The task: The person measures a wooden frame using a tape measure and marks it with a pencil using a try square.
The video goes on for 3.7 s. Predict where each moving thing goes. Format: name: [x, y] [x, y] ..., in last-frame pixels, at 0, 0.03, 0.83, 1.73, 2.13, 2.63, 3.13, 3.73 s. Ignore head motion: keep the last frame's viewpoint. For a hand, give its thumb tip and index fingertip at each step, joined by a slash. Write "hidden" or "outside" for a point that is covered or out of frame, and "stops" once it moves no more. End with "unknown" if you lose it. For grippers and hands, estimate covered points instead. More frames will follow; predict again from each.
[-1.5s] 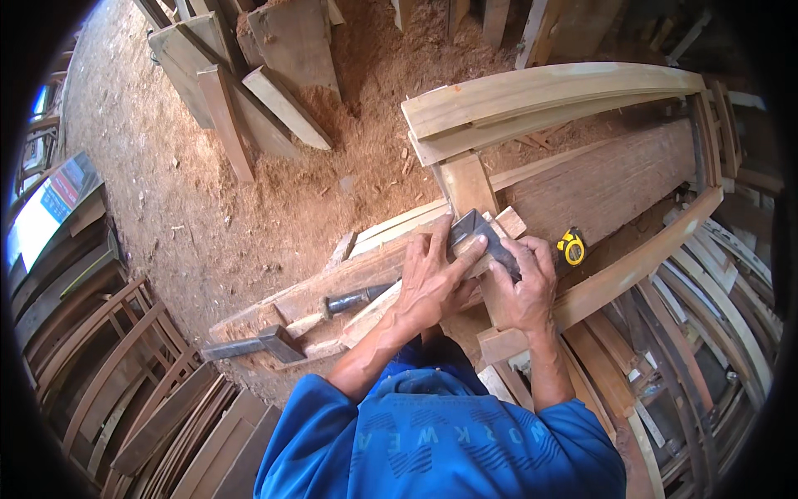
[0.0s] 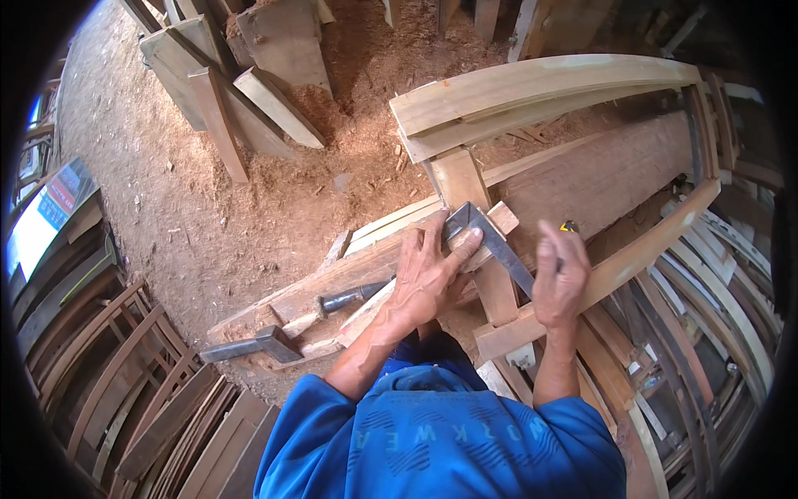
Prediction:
metal try square: [491, 236] [493, 236] [492, 236] [492, 236] [492, 236] [494, 238] [493, 238] [482, 262]
black pencil: hidden hidden [534, 257] [524, 250] [529, 248] [545, 272] [527, 246] [494, 301]
left hand: [460, 279]/[480, 237] [459, 279]/[480, 237] [462, 275]/[480, 233] [461, 277]/[481, 233] [460, 276]/[480, 232] [458, 276]/[481, 233] [459, 277]/[479, 234] [453, 302]/[458, 266]
right hand: [535, 246]/[539, 225] [545, 245]/[550, 224] [527, 257]/[532, 241] [514, 249]/[516, 231] [519, 249]/[522, 230] [529, 263]/[526, 249] [514, 243]/[511, 227] [485, 312]/[481, 291]

